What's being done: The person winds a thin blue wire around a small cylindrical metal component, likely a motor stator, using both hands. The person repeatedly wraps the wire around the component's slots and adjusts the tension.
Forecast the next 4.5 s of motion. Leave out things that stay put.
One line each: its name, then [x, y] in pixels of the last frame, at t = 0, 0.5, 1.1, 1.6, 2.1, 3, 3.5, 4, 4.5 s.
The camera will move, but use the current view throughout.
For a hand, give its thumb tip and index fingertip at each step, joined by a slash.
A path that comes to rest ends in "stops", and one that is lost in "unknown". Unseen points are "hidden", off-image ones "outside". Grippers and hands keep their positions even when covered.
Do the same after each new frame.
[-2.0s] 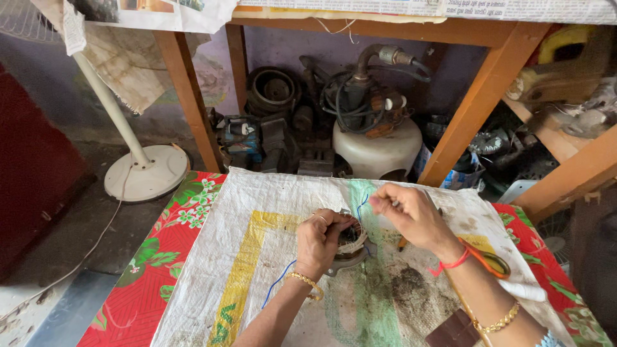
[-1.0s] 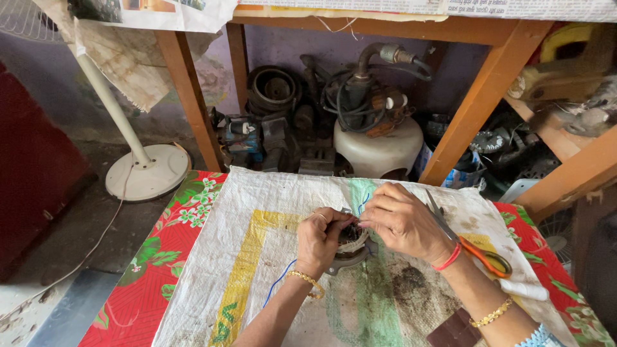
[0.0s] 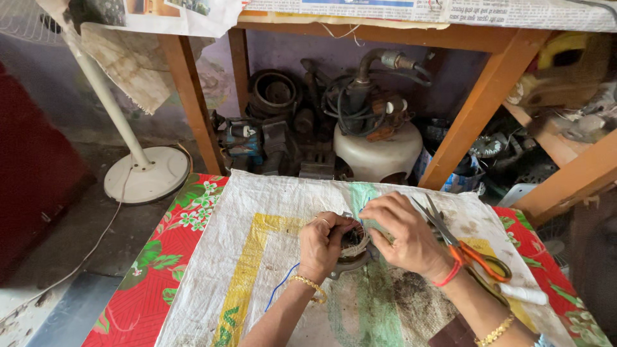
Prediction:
right hand: [372, 232]/[367, 216] [374, 224]/[370, 221] [367, 222]/[374, 229] [386, 207]/[375, 215] [380, 228]/[374, 218] [366, 226]/[367, 218] [375, 225]/[368, 219] [369, 228]/[379, 239] [380, 207]/[371, 222]

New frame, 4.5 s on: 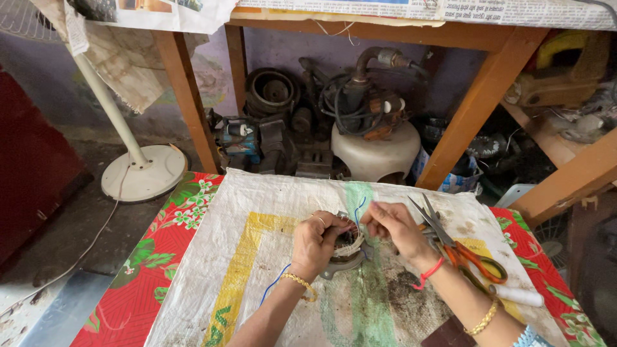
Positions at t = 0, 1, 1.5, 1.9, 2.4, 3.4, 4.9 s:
right hand: [374, 208]/[365, 223] [366, 226]/[364, 220] [366, 223]/[382, 237] [380, 204]/[372, 211] [363, 226]/[366, 217] [367, 227]/[363, 220] [369, 227]/[365, 221]

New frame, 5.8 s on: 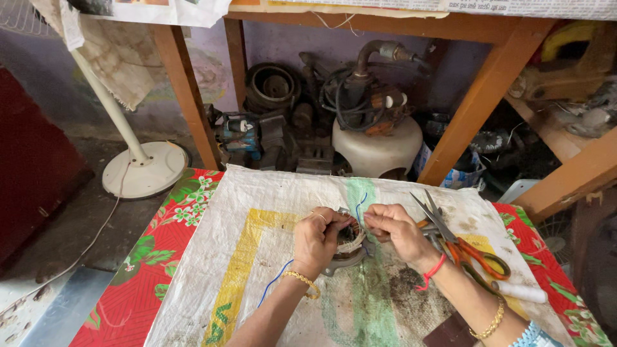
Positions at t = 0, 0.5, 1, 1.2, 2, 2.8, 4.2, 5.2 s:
right hand: [368, 212]/[372, 230] [367, 224]/[368, 213] [366, 222]/[366, 214] [372, 219]/[366, 214] [363, 218]/[370, 220] [354, 233]/[368, 213] [364, 218]/[373, 229] [371, 222]/[365, 216]

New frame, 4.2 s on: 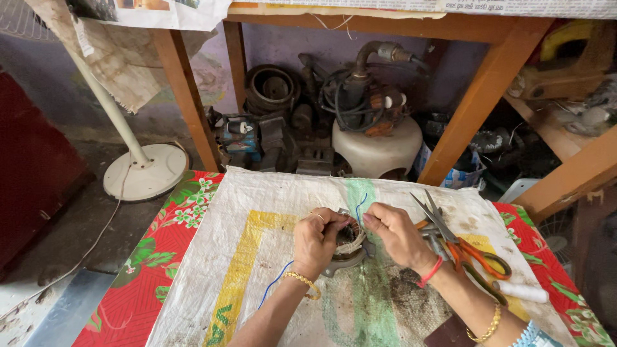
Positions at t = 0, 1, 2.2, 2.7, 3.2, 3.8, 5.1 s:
white thread spool: [523, 291] [523, 291] [523, 291] [523, 291] [523, 291] [523, 291] [342, 282]
thin copper wire: [357, 219] [354, 219] [356, 221] [356, 221] [359, 220] [317, 207] [315, 212]
left hand: [338, 223]/[342, 220] [342, 221]/[343, 222] [340, 224]/[343, 222] [340, 224]/[342, 223] [346, 226]/[346, 225] [313, 211]/[314, 209] [310, 216]/[312, 215]
right hand: [363, 219]/[372, 230] [369, 223]/[363, 217] [386, 203]/[387, 215] [366, 224]/[365, 221] [382, 207]/[382, 207] [463, 254]/[465, 242] [350, 286]/[336, 255]

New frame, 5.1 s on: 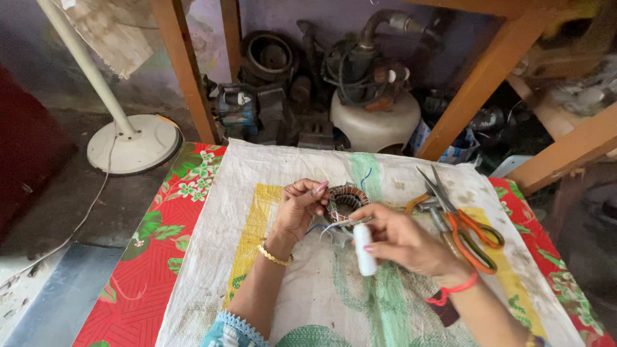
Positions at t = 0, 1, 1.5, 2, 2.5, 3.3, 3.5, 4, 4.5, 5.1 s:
white thread spool: [364, 250] [385, 264] stops
thin copper wire: [325, 184] [325, 184] [328, 184] [328, 184] [331, 177] [338, 190] [340, 191] [339, 191] [336, 190] [334, 187]
left hand: [320, 188]/[323, 187] [320, 187]/[323, 187] [323, 187]/[324, 188] [323, 188]/[325, 189] [331, 176]/[331, 180] [334, 192]/[335, 193] [336, 194]/[336, 194] [335, 193]/[334, 195] [333, 191]/[332, 194] [330, 190]/[330, 189]
right hand: [366, 254]/[351, 225] [374, 237]/[365, 237] [370, 250]/[378, 250] [364, 245]/[371, 248] [373, 221]/[378, 228] [375, 241]/[377, 242] [372, 243]/[376, 239] [358, 237]/[363, 237] [391, 209]/[388, 216] [349, 195]/[352, 189]

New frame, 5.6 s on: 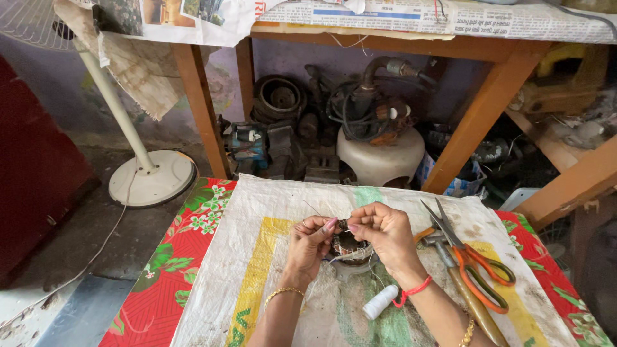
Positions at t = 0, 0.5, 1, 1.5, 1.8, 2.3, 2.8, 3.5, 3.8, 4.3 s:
right hand: [353, 227]/[353, 217] [352, 224]/[353, 216] [353, 225]/[353, 217] [352, 224]/[352, 217] [349, 228]/[350, 219] [340, 235]/[336, 230] [336, 234]/[340, 226] [335, 236]/[340, 235] [341, 236]/[346, 235] [345, 226]/[351, 230]

